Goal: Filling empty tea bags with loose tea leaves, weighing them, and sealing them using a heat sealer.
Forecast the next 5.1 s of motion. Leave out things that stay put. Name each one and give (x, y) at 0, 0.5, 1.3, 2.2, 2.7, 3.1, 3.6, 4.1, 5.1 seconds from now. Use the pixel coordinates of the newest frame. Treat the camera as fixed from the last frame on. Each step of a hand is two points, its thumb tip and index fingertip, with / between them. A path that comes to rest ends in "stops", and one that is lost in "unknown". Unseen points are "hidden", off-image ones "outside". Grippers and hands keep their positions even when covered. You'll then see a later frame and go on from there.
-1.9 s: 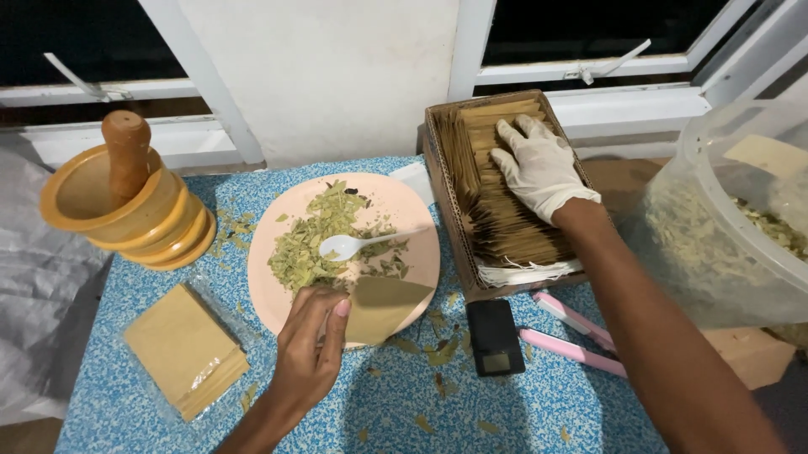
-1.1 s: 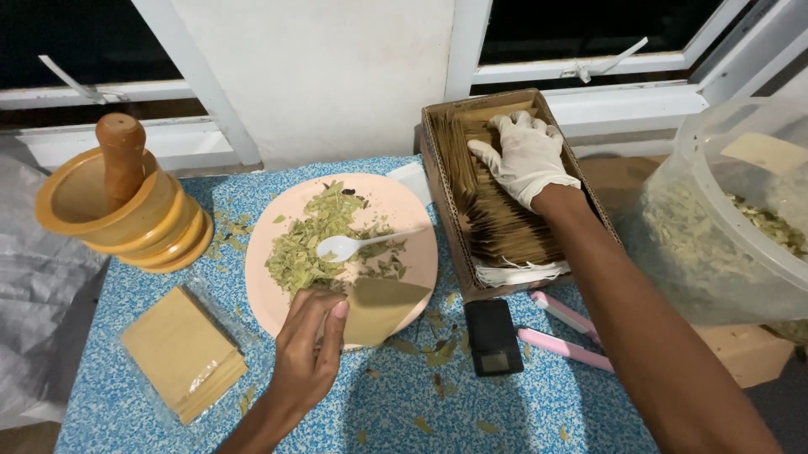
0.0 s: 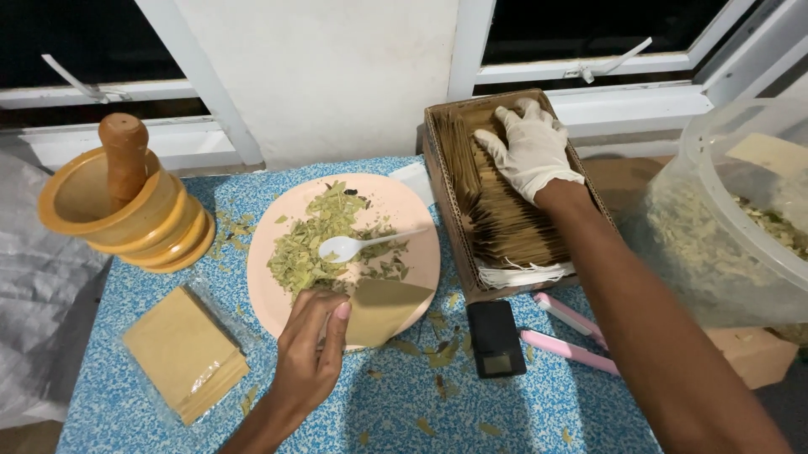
brown paper tea bag: (383, 311) (384, 311) (386, 311) (387, 311) (387, 310) (387, 308) (388, 308) (435, 309) (553, 153)
left hand: (345, 314)/(354, 306) (345, 313)/(355, 307) (349, 314)/(358, 306) (348, 313)/(358, 307) (349, 312)/(358, 308) (349, 312)/(358, 306) (349, 311)/(358, 304) (394, 302)/(401, 304) (499, 214)/(500, 218)
right hand: (478, 132)/(496, 112) (496, 129)/(504, 101) (525, 160)/(504, 150) (530, 177)/(521, 170) (534, 190)/(532, 192) (531, 198)/(526, 193) (539, 196)/(535, 187) (429, 308)/(416, 268) (582, 153)/(597, 165)

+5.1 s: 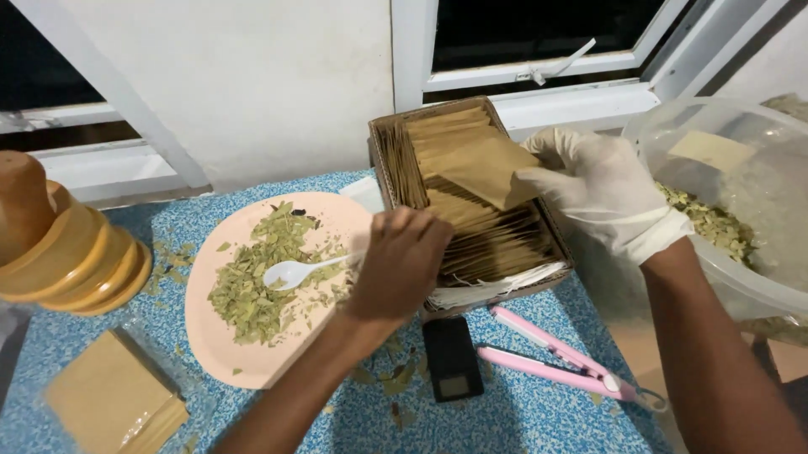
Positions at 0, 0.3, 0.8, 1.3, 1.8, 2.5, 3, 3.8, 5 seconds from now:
brown paper tea bag: (490, 170) (491, 173) (477, 215) (470, 221) (476, 222) (471, 229) (469, 234) hidden hidden
left hand: (442, 235)/(444, 239) (445, 229)/(450, 227) (436, 225)/(417, 222) (439, 229)/(423, 227) (463, 233)/(459, 234) (453, 237)/(448, 241) (450, 242)/(448, 245) (475, 258)/(462, 216) (454, 177)/(445, 142)
right hand: (518, 170)/(534, 181) (518, 178)/(526, 181) (499, 208)/(494, 200) (491, 221)/(487, 210) (499, 219)/(496, 214) (492, 226)/(488, 219) (490, 227)/(489, 222) (472, 256)/(470, 200) (455, 170)/(467, 138)

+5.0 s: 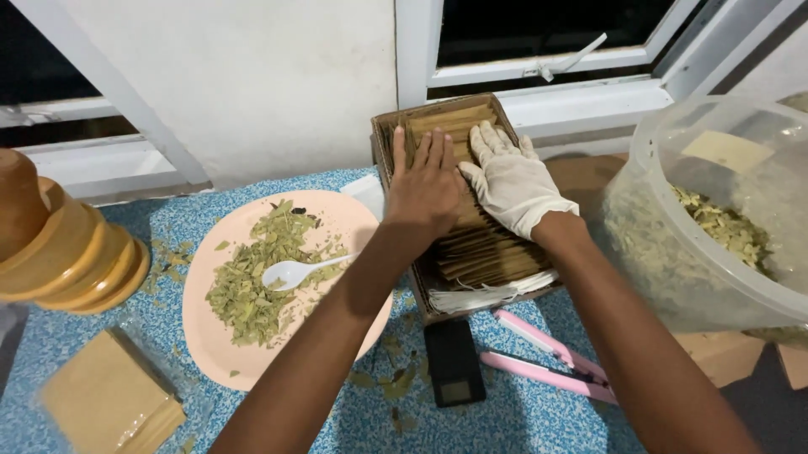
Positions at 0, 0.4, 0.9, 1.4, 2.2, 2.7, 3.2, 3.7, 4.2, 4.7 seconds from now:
left hand: (458, 173)/(449, 137) (451, 149)/(441, 122) (451, 157)/(446, 114) (460, 227)/(455, 186) (459, 214)/(433, 224) (460, 192)/(433, 216) (435, 189)/(424, 219) (414, 175)/(414, 215) (429, 174)/(422, 214) (444, 177)/(423, 218)
right hand: (459, 166)/(471, 133) (454, 141)/(467, 109) (461, 147)/(473, 116) (482, 211)/(496, 163) (492, 224)/(500, 176) (489, 228)/(496, 182) stops

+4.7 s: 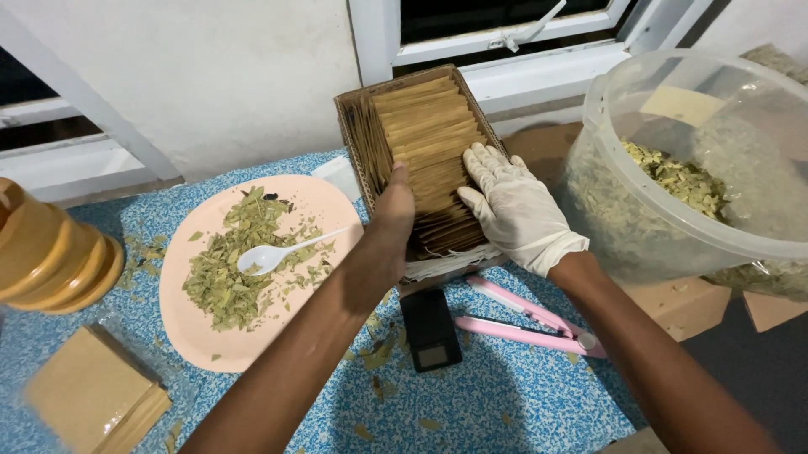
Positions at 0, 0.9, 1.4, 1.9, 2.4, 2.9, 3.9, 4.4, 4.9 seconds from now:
left hand: (404, 150)/(392, 195) (411, 155)/(403, 201) (411, 156)/(403, 196) (453, 225)/(420, 182) (475, 252)/(453, 216) (437, 231)/(442, 204) (430, 266)/(416, 266) (424, 265)/(415, 263) (425, 260)/(414, 267)
right hand: (458, 194)/(464, 155) (458, 195)/(466, 155) (460, 192)/(464, 154) (454, 206)/(463, 156) (456, 211)/(462, 160) (474, 193)/(472, 152) (463, 281)/(459, 268) (466, 283)/(454, 270) (460, 277)/(451, 250)

